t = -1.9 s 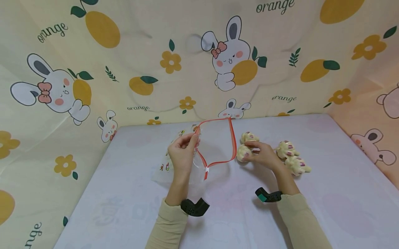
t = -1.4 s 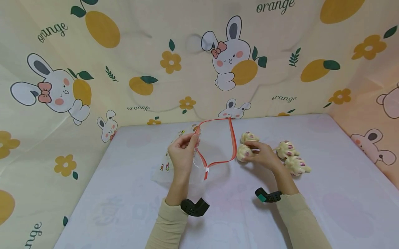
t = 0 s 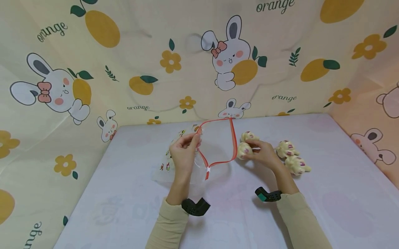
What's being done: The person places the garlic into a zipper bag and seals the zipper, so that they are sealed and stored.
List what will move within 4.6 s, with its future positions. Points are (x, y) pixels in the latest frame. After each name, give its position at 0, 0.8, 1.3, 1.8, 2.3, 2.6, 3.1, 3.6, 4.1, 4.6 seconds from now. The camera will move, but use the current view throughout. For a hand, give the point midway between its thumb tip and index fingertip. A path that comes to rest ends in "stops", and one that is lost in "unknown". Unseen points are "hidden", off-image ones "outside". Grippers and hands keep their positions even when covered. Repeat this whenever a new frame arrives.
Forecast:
garlic bulb with purple streaks: (245, 151) (245, 148) (245, 147) (246, 146) (246, 144) (246, 143) (247, 142) stops
right hand: (248, 149) (247, 147) (248, 146) (248, 145) (249, 142) (249, 142) (250, 141) stops

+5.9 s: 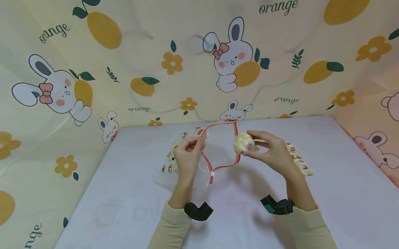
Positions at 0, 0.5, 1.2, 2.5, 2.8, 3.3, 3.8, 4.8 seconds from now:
garlic bulb with purple streaks: (244, 143) (243, 144) (240, 145) (237, 147) (236, 149) (234, 150) (232, 152) (201, 164)
right hand: (250, 143) (248, 144) (245, 145) (242, 147) (240, 148) (238, 150) (237, 151) (242, 147)

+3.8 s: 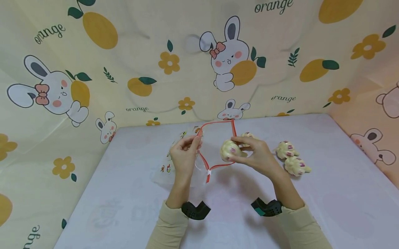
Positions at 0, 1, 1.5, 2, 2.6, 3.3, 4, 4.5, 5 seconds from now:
garlic bulb with purple streaks: (230, 151) (199, 163) (198, 163) (197, 162) (198, 163) hidden hidden hidden hidden
right hand: (234, 150) (239, 145) (243, 142) (247, 139) (251, 139) (253, 137) stops

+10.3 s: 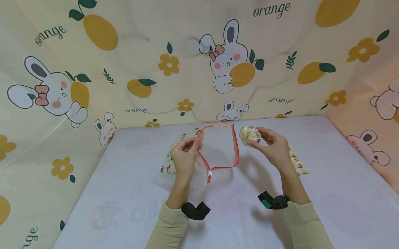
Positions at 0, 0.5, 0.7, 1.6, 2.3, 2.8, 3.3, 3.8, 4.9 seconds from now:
garlic bulb with purple streaks: (250, 136) (249, 136) (248, 136) (242, 139) (238, 141) (234, 143) (232, 144) (228, 148) (226, 157)
right hand: (256, 135) (255, 135) (254, 135) (248, 138) (244, 140) (239, 143) (237, 144) (233, 147) (232, 150)

